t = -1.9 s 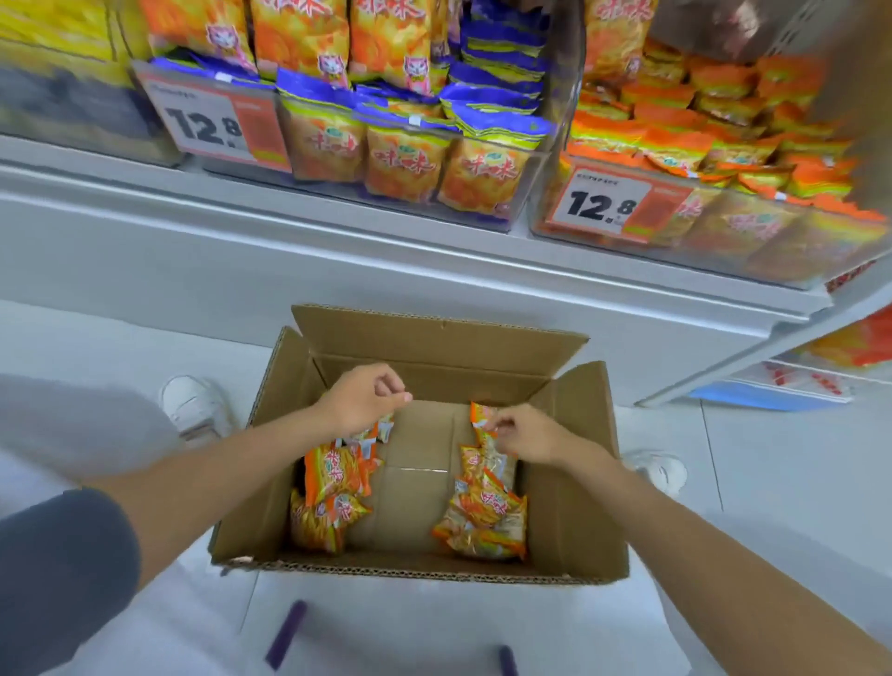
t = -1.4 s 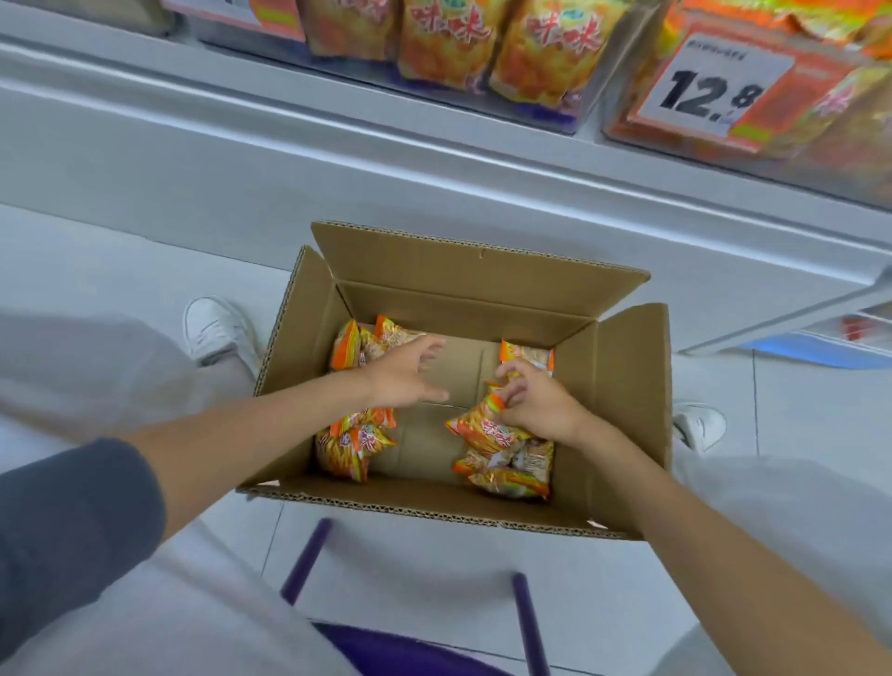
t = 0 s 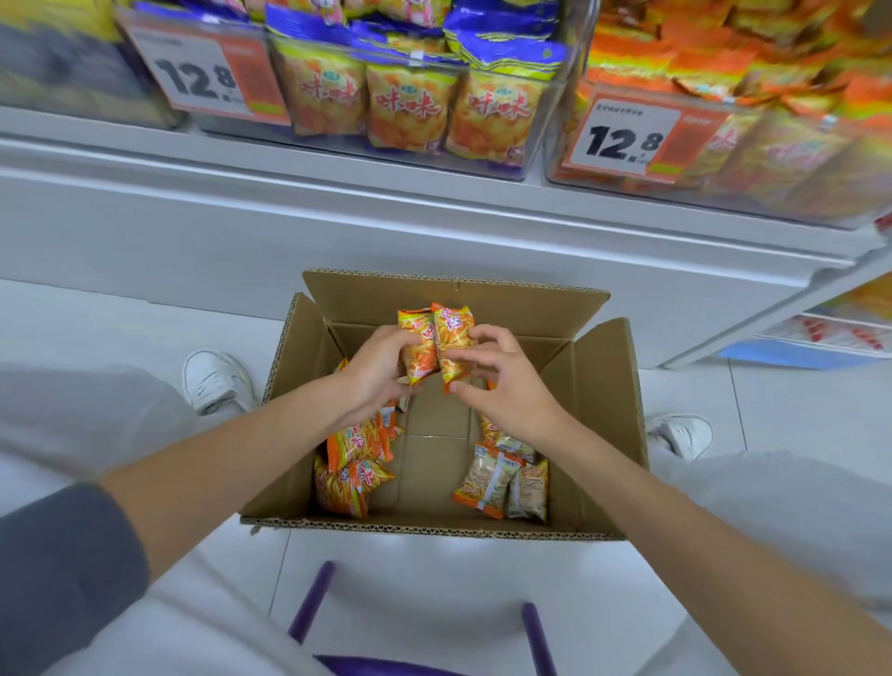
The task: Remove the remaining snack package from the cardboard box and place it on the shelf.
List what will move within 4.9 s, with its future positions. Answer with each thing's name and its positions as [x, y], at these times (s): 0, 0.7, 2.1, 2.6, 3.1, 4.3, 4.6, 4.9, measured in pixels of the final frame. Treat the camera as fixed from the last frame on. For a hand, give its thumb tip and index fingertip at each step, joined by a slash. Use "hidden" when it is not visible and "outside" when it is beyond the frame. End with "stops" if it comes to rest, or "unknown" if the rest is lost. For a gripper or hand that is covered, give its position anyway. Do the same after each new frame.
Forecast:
orange snack packet: [453, 342] [469, 340] outside outside outside hidden hidden hidden
orange snack packet: hidden hidden hidden hidden hidden [506, 404] [458, 368] [454, 370]
left hand: [422, 338]/[429, 336] [456, 310]/[442, 320] outside outside outside [428, 392]/[429, 387] [457, 407]/[447, 376] [455, 407]/[452, 373]
right hand: [449, 387]/[441, 353] [473, 349]/[477, 335] outside outside outside [509, 428]/[510, 404] [463, 385]/[458, 354] [464, 386]/[460, 365]

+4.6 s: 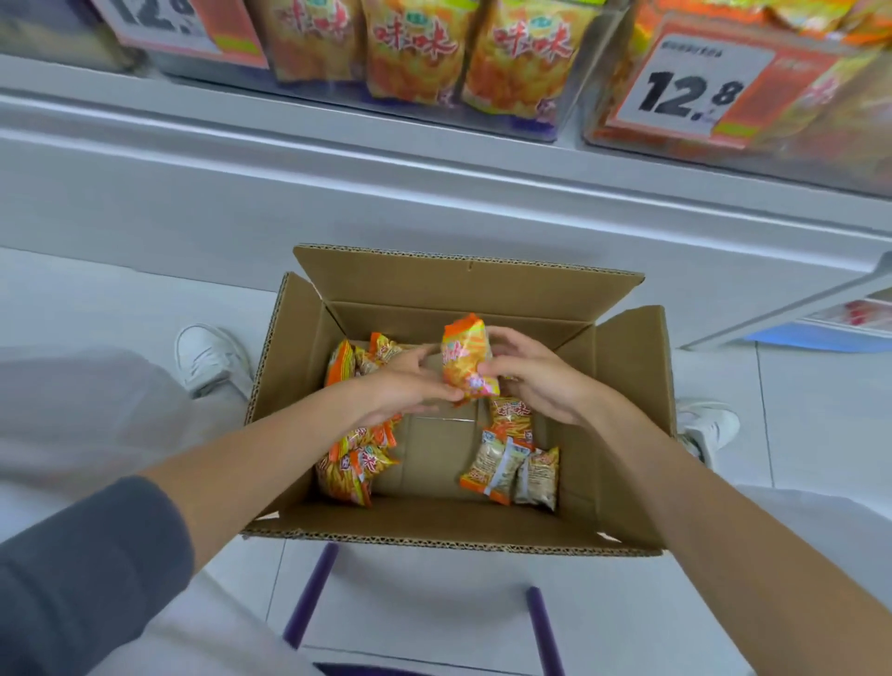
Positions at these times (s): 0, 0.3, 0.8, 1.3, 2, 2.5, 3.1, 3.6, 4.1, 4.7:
orange snack packet: [468, 355] [464, 359] [434, 381] [418, 377] hidden hidden hidden hidden hidden hidden
orange snack packet: [510, 418] [510, 418] [507, 414] [477, 419] [544, 224] outside outside outside outside outside
left hand: [466, 398]/[456, 361] [464, 400]/[462, 361] [435, 411]/[426, 385] [421, 409]/[412, 385] [565, 218]/[535, 197] outside outside outside outside outside
right hand: [474, 375]/[468, 339] [475, 378]/[470, 353] [506, 426]/[516, 408] [491, 423]/[501, 394] [579, 244]/[569, 197] outside outside outside outside outside

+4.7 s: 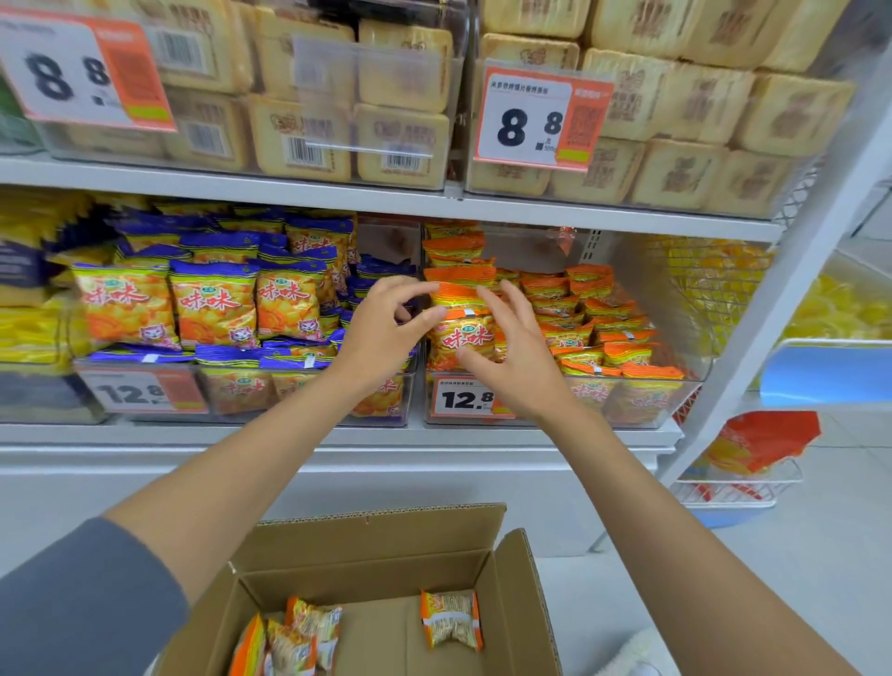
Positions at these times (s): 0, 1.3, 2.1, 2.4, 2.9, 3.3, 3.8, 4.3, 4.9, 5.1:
orange snack packet: [452, 617] [381, 648] [333, 669] [326, 664] [340, 552] [373, 438] hidden hidden hidden hidden
orange snack packet: outside outside outside outside [361, 596] [403, 507] [569, 353] [529, 264] [518, 263] [521, 251]
left hand: [442, 305]/[439, 278] [339, 662]/[331, 595] outside/[328, 655] [330, 659]/[322, 650] [359, 549]/[368, 546] [416, 479]/[394, 445] [520, 314]/[494, 287] [493, 311]/[473, 294] stops
right hand: [456, 345]/[476, 287] [380, 636]/[378, 630] outside outside [368, 596]/[367, 558] [411, 514]/[427, 464] [559, 372]/[567, 325] [519, 276]/[537, 249] [523, 271]/[524, 256] [506, 260]/[534, 242]

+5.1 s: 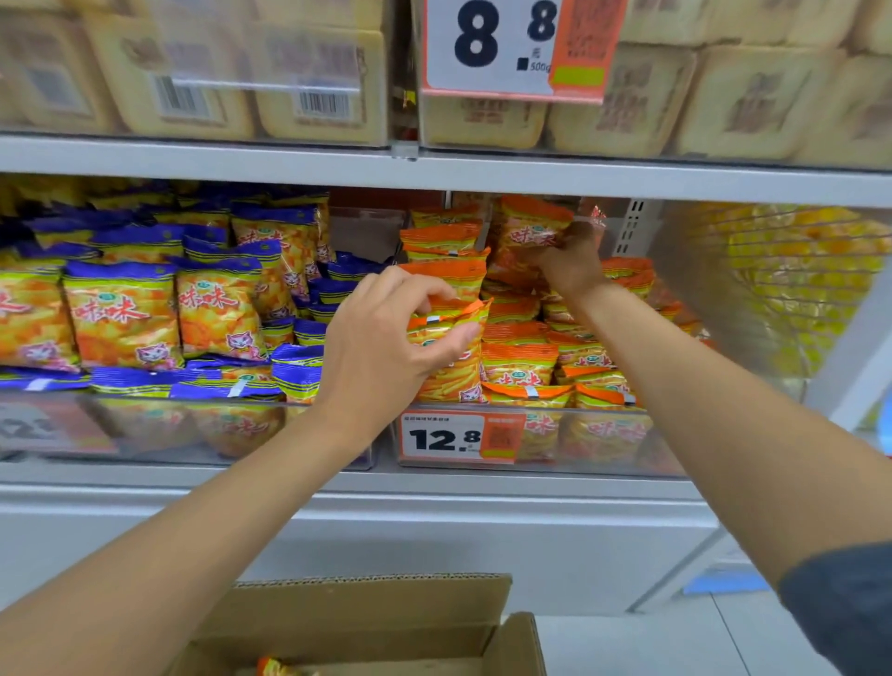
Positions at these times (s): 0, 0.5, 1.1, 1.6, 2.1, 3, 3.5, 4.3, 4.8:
orange snack packet: [528, 240] [520, 242] [510, 245] [511, 240] [513, 229] stops
left hand: [473, 316]/[454, 297] [473, 317]/[454, 297] [473, 316]/[453, 297] [471, 320]/[455, 298] [436, 357]/[387, 318] outside outside outside [318, 647]/[342, 638]
right hand: [510, 252]/[547, 229] [500, 263]/[518, 239] [526, 252]/[530, 213] [520, 266]/[537, 214] [532, 374]/[528, 350] outside [287, 659]/[279, 668] outside outside

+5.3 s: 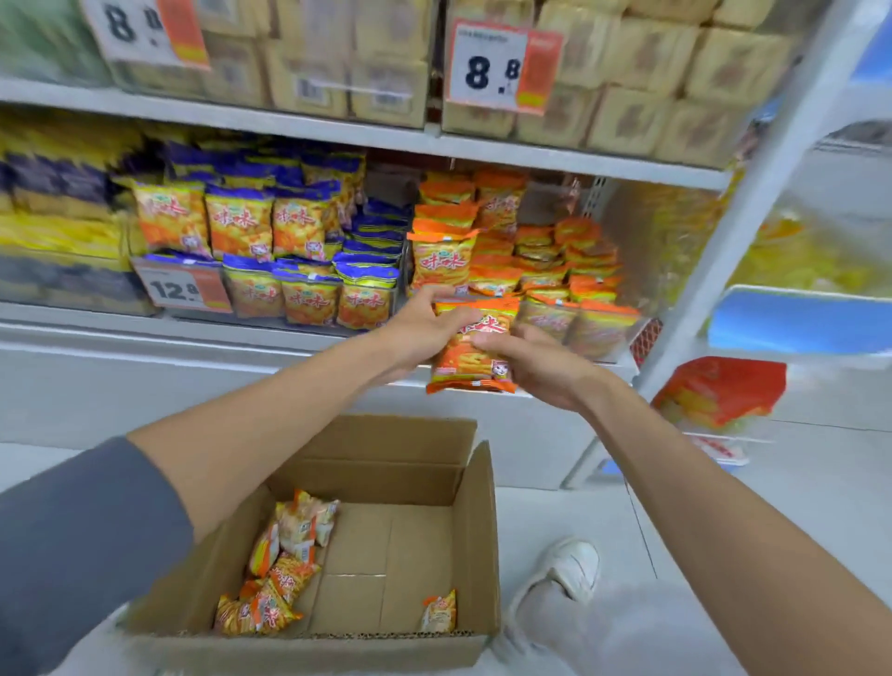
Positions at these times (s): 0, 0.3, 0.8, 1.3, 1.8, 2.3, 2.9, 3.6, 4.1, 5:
orange snack packet: [474, 344] [546, 246] [502, 218] [500, 220] [506, 215] stops
orange snack packet: [294, 527] [294, 527] [294, 527] [294, 527] [294, 527] [294, 527] [298, 523] [354, 517] [373, 490] [384, 505]
left hand: [481, 307]/[461, 292] [466, 239]/[450, 220] [458, 247]/[450, 238] [457, 256]/[451, 239] [454, 257]/[443, 237] [326, 448]/[318, 442] [272, 527]/[267, 512] [341, 512]/[340, 495] [322, 517]/[319, 505] [332, 508]/[329, 497]
right hand: [465, 342]/[465, 333] [525, 257]/[544, 242] [491, 225]/[527, 191] [514, 225]/[510, 198] [523, 238]/[530, 213] [386, 469]/[377, 461] [309, 529]/[309, 529] [369, 517]/[355, 497] [378, 504]/[383, 491] [387, 520]/[393, 503]

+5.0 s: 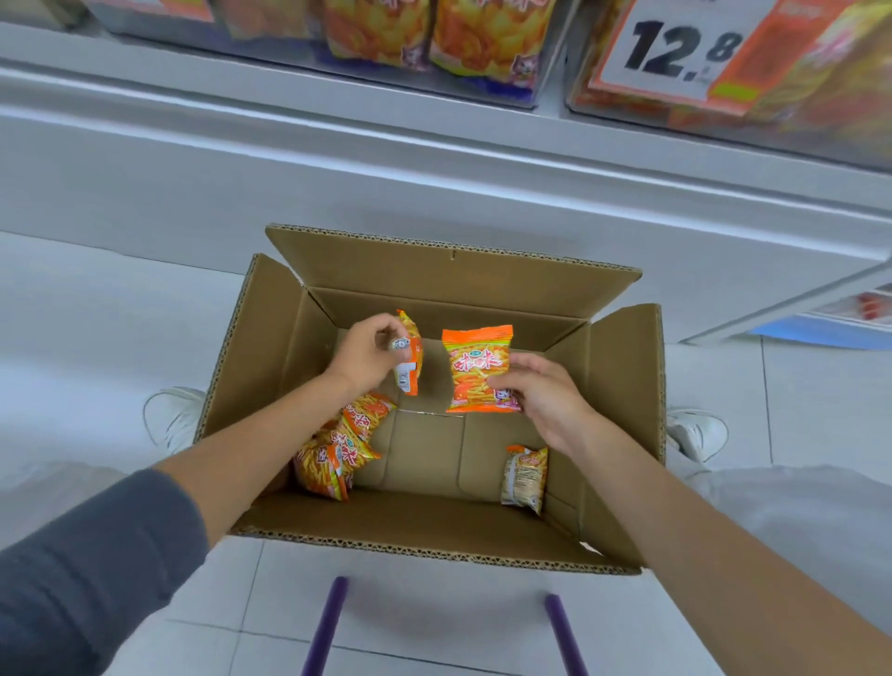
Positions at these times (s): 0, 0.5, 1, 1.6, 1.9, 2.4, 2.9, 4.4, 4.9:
orange snack packet: [481, 369] [531, 333] [783, 132] outside outside outside outside hidden hidden
orange snack packet: [407, 353] [439, 306] hidden hidden hidden hidden hidden hidden hidden
orange snack packet: [524, 478] [524, 478] [524, 478] [524, 478] [524, 478] [524, 478] [524, 478] [427, 364] [439, 390]
left hand: [409, 358]/[406, 346] [446, 330]/[437, 297] [760, 112]/[681, 65] outside outside outside [450, 255]/[440, 236] [364, 379]/[373, 357] [375, 398]/[374, 382]
right hand: [484, 386]/[490, 363] [539, 352]/[531, 322] [794, 187]/[749, 110] outside outside outside [617, 244]/[593, 222] [468, 369]/[458, 365] [438, 401]/[454, 367]

